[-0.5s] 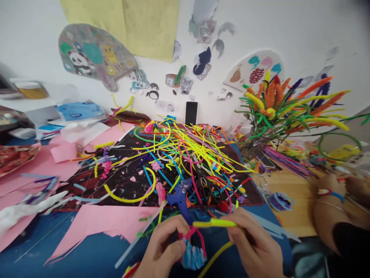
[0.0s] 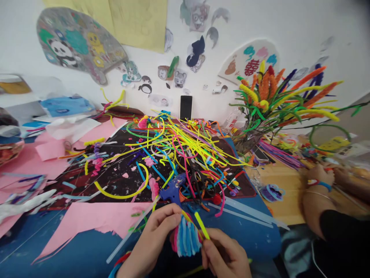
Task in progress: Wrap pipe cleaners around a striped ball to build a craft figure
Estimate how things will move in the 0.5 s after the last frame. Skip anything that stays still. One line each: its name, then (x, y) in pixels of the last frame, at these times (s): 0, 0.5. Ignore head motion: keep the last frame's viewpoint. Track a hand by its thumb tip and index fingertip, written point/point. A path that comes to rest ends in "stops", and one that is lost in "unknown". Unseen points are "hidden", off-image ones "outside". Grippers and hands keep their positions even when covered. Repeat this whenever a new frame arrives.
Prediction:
blue striped ball with pink loops: (186, 236) (177, 248)
left hand: (183, 212)/(182, 225) (183, 212)/(177, 235)

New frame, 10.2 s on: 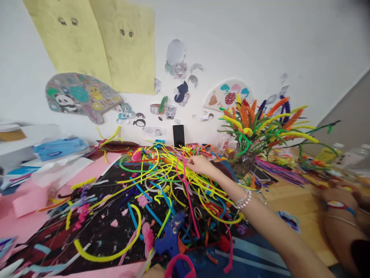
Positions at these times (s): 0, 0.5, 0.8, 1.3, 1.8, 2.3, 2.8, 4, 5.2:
blue striped ball with pink loops: hidden hidden hidden (191, 276) (192, 277) (186, 265) (189, 263) (192, 263) (189, 272)
long yellow pipe cleaner: hidden (197, 176) (280, 194) (231, 263) (273, 158) (232, 240) (241, 257) (246, 258) (250, 266)
right hand: (186, 167)/(191, 168) (209, 184)/(208, 190) (237, 218)/(229, 216) outside (244, 173)/(239, 173) (217, 269)/(211, 268) outside outside outside

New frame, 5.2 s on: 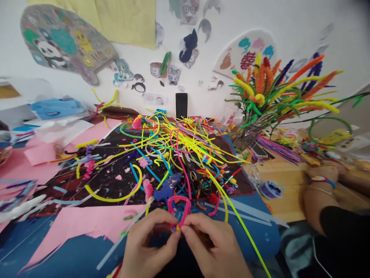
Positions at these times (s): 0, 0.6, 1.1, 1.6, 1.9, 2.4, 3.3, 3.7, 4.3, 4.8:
blue striped ball with pink loops: (179, 211) (180, 205) (182, 203) (182, 214) (180, 221) (181, 222) (177, 205) (179, 203) (182, 225) (181, 214)
left hand: (173, 227)/(179, 225) (174, 219)/(179, 217) (174, 217)/(182, 217) (170, 229)/(178, 235) (170, 230)/(176, 242) (174, 232)/(176, 239) (172, 223)/(178, 222) (175, 217)/(180, 217) (179, 219)/(182, 217) (181, 215)/(177, 223)
right hand: (184, 228)/(179, 234) (180, 215)/(179, 219) (183, 215)/(184, 228) (179, 229)/(185, 242) (178, 235)/(183, 246) (180, 233)/(185, 245) (184, 217)/(186, 233) (186, 220)/(182, 223) (195, 222)/(178, 223) (188, 223)/(181, 228)

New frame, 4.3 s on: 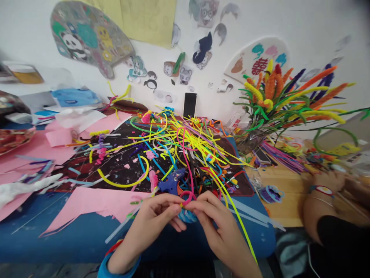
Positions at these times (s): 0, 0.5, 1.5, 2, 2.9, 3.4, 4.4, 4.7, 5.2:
blue striped ball with pink loops: (187, 210) (185, 202) (185, 202) (185, 205) (182, 199) (183, 197) (180, 219) (179, 220) (177, 208)
long yellow pipe cleaner: (232, 205) (231, 204) (230, 204) (229, 204) (231, 203) (232, 203) (222, 195) (221, 190) (217, 185)
left hand: (185, 204)/(186, 204) (186, 202)/(181, 210) (181, 210)/(181, 195) (179, 202)/(182, 200) (181, 212)/(186, 210) (181, 205)/(180, 211) (174, 232)/(182, 233) (170, 234)/(188, 234) (170, 223)/(174, 214)
right hand: (198, 209)/(183, 208) (192, 210)/(185, 213) (199, 209)/(182, 213) (189, 208)/(188, 210) (191, 210)/(186, 215) (185, 213)/(185, 215) (188, 226)/(184, 230) (189, 223)/(185, 234) (183, 212)/(179, 218)

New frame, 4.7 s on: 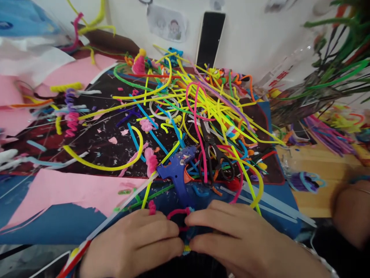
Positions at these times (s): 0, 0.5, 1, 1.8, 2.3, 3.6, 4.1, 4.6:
blue striped ball with pink loops: (184, 228) (182, 212) (185, 217) (178, 239) (182, 249) (183, 236) (188, 239) (183, 227)
long yellow pipe cleaner: (258, 193) (255, 187) (256, 187) (255, 199) (257, 214) (262, 213) (273, 220) (272, 219)
left hand: (170, 251)/(198, 254) (171, 235)/(177, 226) (180, 228)/(185, 227) (172, 226)/(165, 233) (166, 218)/(174, 199) (174, 217)/(173, 236) (172, 215)/(180, 239) (164, 212)/(173, 228)
right hand: (200, 239)/(192, 248) (191, 220)/(184, 231) (193, 224)/(186, 236) (209, 245)/(185, 250) (219, 273)/(192, 257) (184, 268)/(188, 249) (195, 270)/(194, 246) (183, 248)/(181, 245)

